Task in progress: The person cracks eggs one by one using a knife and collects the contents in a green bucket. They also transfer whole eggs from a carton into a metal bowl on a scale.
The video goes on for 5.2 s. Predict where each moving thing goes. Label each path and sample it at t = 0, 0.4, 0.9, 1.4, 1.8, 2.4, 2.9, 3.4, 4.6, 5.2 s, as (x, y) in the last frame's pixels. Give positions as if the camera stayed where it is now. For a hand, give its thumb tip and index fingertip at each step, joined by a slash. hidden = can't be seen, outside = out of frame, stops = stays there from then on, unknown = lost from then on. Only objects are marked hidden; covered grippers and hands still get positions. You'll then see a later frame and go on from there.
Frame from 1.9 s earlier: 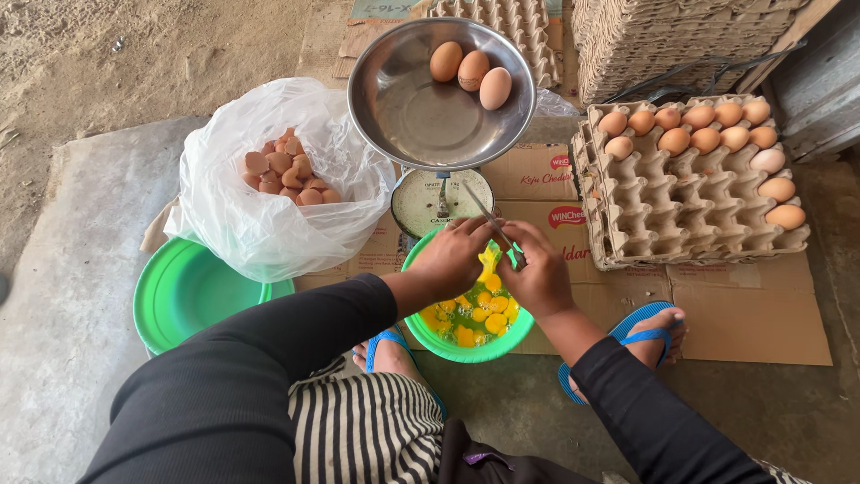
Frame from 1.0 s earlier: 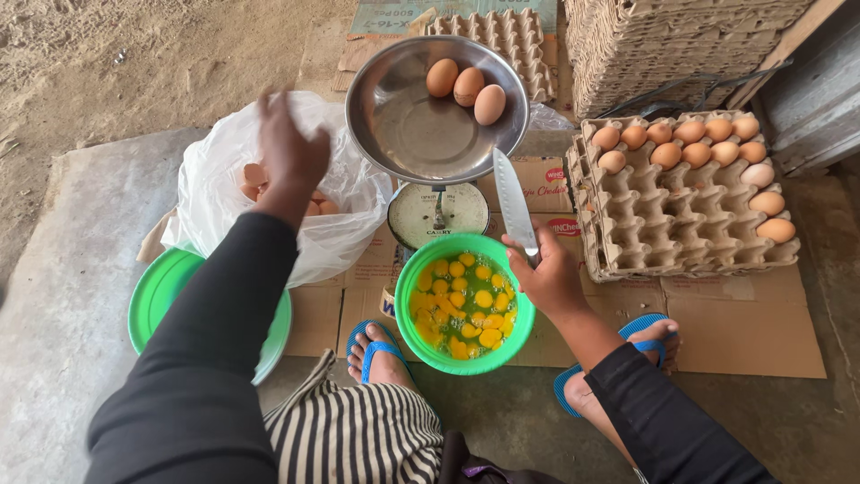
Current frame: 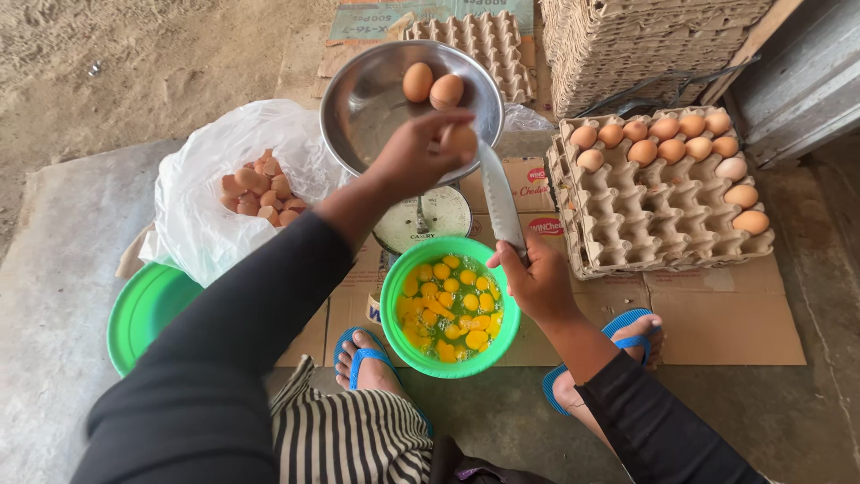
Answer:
kitchen knife: (504, 212) (463, 202) (463, 212) (471, 228) (479, 216) (499, 219) (508, 232) (515, 185) (462, 206) (458, 222)
pale brown egg: (458, 140) (444, 203) (461, 240) (462, 248) (448, 249) hidden hidden hidden hidden hidden
brown egg: (446, 91) (446, 91) (446, 91) (446, 91) (446, 91) (446, 91) (444, 81) (435, 172) (433, 219) (453, 258)
left hand: (467, 159)/(470, 115) (458, 216)/(468, 195) (467, 251)/(472, 240) (448, 267)/(460, 226) (446, 265)/(457, 238) (350, 97)/(346, 81) (456, 101)/(457, 83) (437, 173)/(450, 155) (454, 226)/(464, 208) (463, 265)/(463, 248)
right hand: (498, 245)/(495, 245) (475, 241)/(478, 201) (461, 262)/(468, 232) (479, 263)/(476, 236) (471, 248)/(485, 214) (488, 250)/(495, 244) (498, 263)/(503, 259) (507, 225)/(498, 234) (472, 242)/(476, 242) (453, 271)/(470, 257)

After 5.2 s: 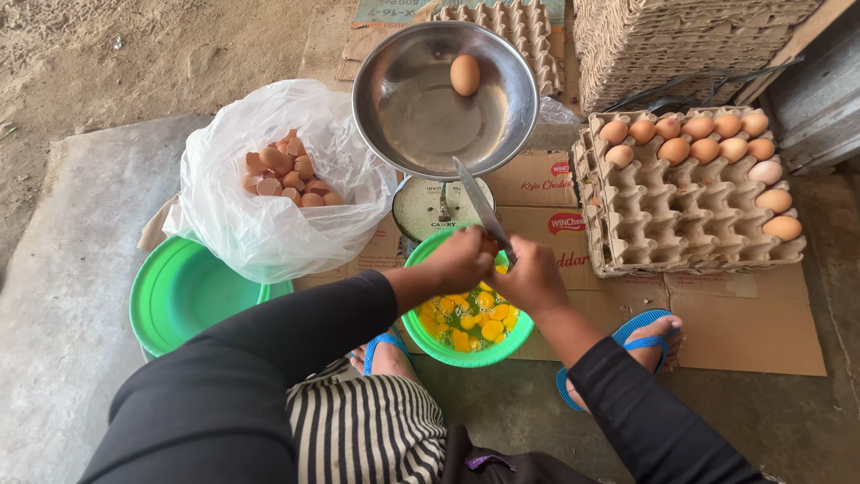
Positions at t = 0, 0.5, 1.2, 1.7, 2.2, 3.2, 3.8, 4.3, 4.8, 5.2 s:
kitchen knife: (485, 212) (504, 235) (516, 217) (520, 221) (525, 181) (477, 215) (484, 219) (484, 214) (534, 250) (612, 209)
brown egg: (488, 246) (491, 229) (288, 167) hidden hidden hidden hidden hidden hidden hidden
brown egg: (465, 74) (465, 74) (465, 74) (467, 57) (481, 108) (476, 241) (482, 235) (472, 233) (310, 155) (314, 156)
left hand: (486, 256)/(486, 239) (470, 256)/(495, 215) (317, 177)/(301, 157) (480, 89)/(475, 56) (475, 128)/(473, 105) (477, 256)/(480, 234) (473, 259)/(484, 220) (476, 254)/(487, 205) (325, 170)/(298, 142) (297, 186)/(255, 142)
right hand: (478, 261)/(495, 248) (507, 254)/(501, 232) (508, 251)/(516, 242) (516, 250)/(523, 233) (526, 215)/(523, 206) (474, 260)/(482, 228) (491, 248)/(493, 223) (485, 241)/(493, 212) (523, 276)/(530, 267) (609, 245)/(626, 219)

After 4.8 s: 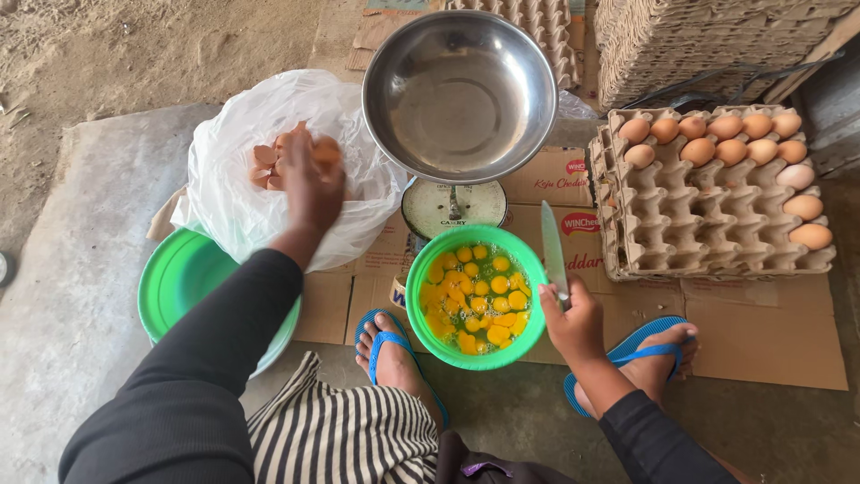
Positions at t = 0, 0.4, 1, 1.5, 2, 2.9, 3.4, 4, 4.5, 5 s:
kitchen knife: (555, 258) (641, 216) (649, 218) (662, 222) stops
brown egg: (634, 130) (634, 130) (634, 130) (634, 130) (634, 130) (634, 130) (658, 95) (690, 110) hidden hidden
brown egg: (664, 129) (664, 129) (664, 129) (664, 129) (664, 129) (664, 129) (674, 106) (687, 76) (675, 98) (453, 101)
light brown egg: (640, 156) (640, 156) (640, 156) (640, 156) (640, 156) (640, 156) (640, 156) (640, 156) (654, 128) (600, 125)
left hand: (339, 167)/(312, 138) (310, 184)/(268, 138) (193, 252)/(141, 229) (182, 260)/(130, 242) (194, 137)/(138, 92) (338, 130)/(318, 99) (347, 125)/(326, 93) (357, 121)/(338, 91) (382, 82)/(367, 62) (373, 106)/(368, 59)
right hand: (542, 286)/(551, 276) (635, 255)/(655, 228) (676, 237)/(662, 225) (722, 183)/(723, 175) (674, 171)/(683, 151) (648, 149)/(635, 138) (643, 124)/(649, 114) (670, 94)/(673, 68) (661, 116)/(663, 106) (458, 124)/(449, 86)

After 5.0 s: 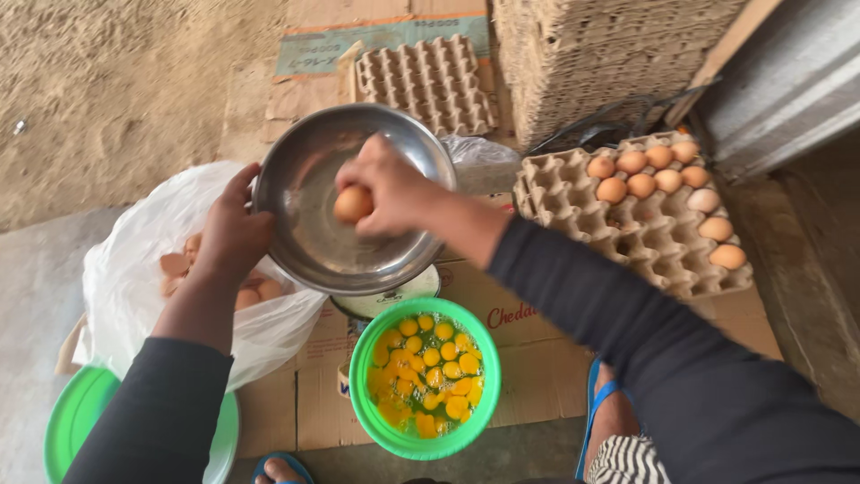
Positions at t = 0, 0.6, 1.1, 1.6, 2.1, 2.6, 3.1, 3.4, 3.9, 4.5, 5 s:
brown egg: (353, 203) (377, 251) stops
light brown egg: (515, 190) (409, 215) stops
brown egg: (601, 167) (601, 167) (601, 167) (600, 166) (635, 159) (633, 144) (299, 192) (305, 219) stops
brown egg: (611, 190) (610, 193) (608, 196) (624, 189) (641, 183) hidden hidden hidden (333, 247) stops
brown egg: (641, 186) (641, 186) hidden hidden hidden hidden (325, 152) (329, 185) (335, 206) stops
left hand: (269, 215)/(257, 164) (265, 216)/(257, 163) (267, 214)/(259, 163) (269, 207)/(262, 159) (275, 204)/(261, 158) (271, 203)/(254, 157) (261, 198)/(260, 173) (254, 194)/(259, 175) (265, 194)/(256, 176) (259, 181)/(241, 168) (261, 179)/(249, 167)
right hand: (363, 226)/(345, 190) (479, 154)/(469, 109) (616, 195)/(610, 177) (607, 169)/(599, 152) (646, 160)/(639, 142) (629, 145)/(636, 122) (305, 211)/(302, 167) (321, 240)/(306, 188) (537, 153)/(536, 114) (722, 241)/(736, 224) (700, 228)/(730, 222)

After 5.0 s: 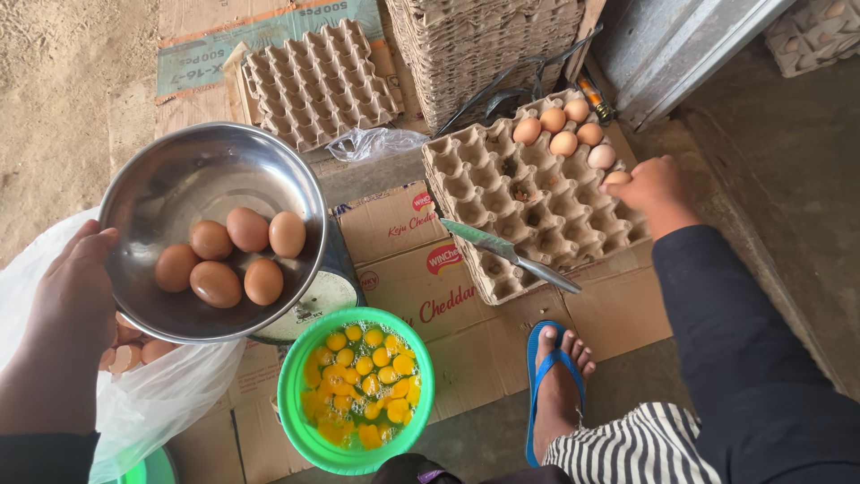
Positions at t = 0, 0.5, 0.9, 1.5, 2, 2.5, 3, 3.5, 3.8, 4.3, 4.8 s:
brown egg: hidden hidden hidden (505, 146) (420, 169) (340, 191) (263, 212) (274, 206) stops
light brown egg: (617, 180) (597, 173) (575, 166) (528, 150) (164, 152) (205, 171) (240, 187) stops
pale egg: (602, 157) (602, 157) (607, 150) (492, 172) (160, 196) (211, 209) stops
brown egg: (527, 130) (527, 130) (527, 130) (527, 130) (527, 130) (527, 130) (527, 130) (522, 132) (551, 99) hidden hidden
left hand: (104, 236)/(98, 223) (117, 234)/(101, 221) (116, 239)/(102, 225) (117, 246)/(110, 230) (118, 243)/(122, 226) (117, 246)/(126, 230) (111, 249)/(116, 231) stops
right hand: (608, 188)/(635, 177) (612, 150)/(625, 141) (595, 159)/(621, 137) (507, 179)/(508, 163) (204, 201)/(173, 187) (247, 219)/(195, 195) (262, 190)/(211, 155) (529, 136)/(515, 116) (554, 98)/(550, 88) (554, 139)/(573, 133) (576, 139)/(601, 136)

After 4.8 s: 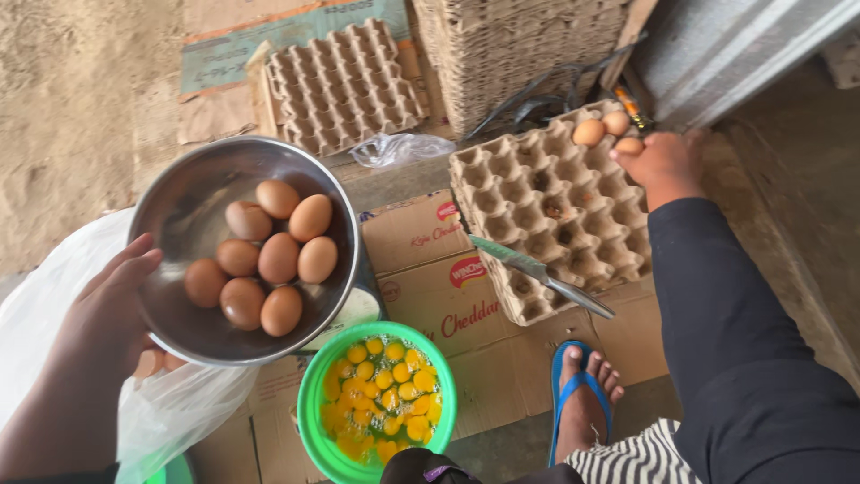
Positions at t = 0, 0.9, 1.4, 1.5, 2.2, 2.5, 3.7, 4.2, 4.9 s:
brown egg: (629, 147) (181, 223) (170, 243) (168, 248) (171, 255) stops
brown egg: (589, 132) (589, 132) (589, 132) (589, 132) (589, 132) (576, 134) (525, 133) (268, 258) (282, 244)
brown egg: (615, 122) (615, 122) (615, 122) (615, 122) (615, 122) (598, 118) (496, 93) (230, 239) (243, 224)
left hand: (145, 257)/(151, 238) (154, 243)/(165, 226) (164, 244)/(173, 230) (162, 246)/(173, 230) (156, 267)/(165, 244) (147, 266)/(155, 247) (153, 260)/(162, 241) (152, 265)/(160, 247) (160, 275)/(162, 259)
right hand: (615, 152)/(643, 149) (207, 235)/(189, 203) (191, 258)/(189, 231) (187, 262)/(181, 230) (408, 147)/(402, 129) (583, 134)/(560, 99) (496, 105)/(493, 79) (228, 263)/(204, 230) (558, 308)/(564, 288)

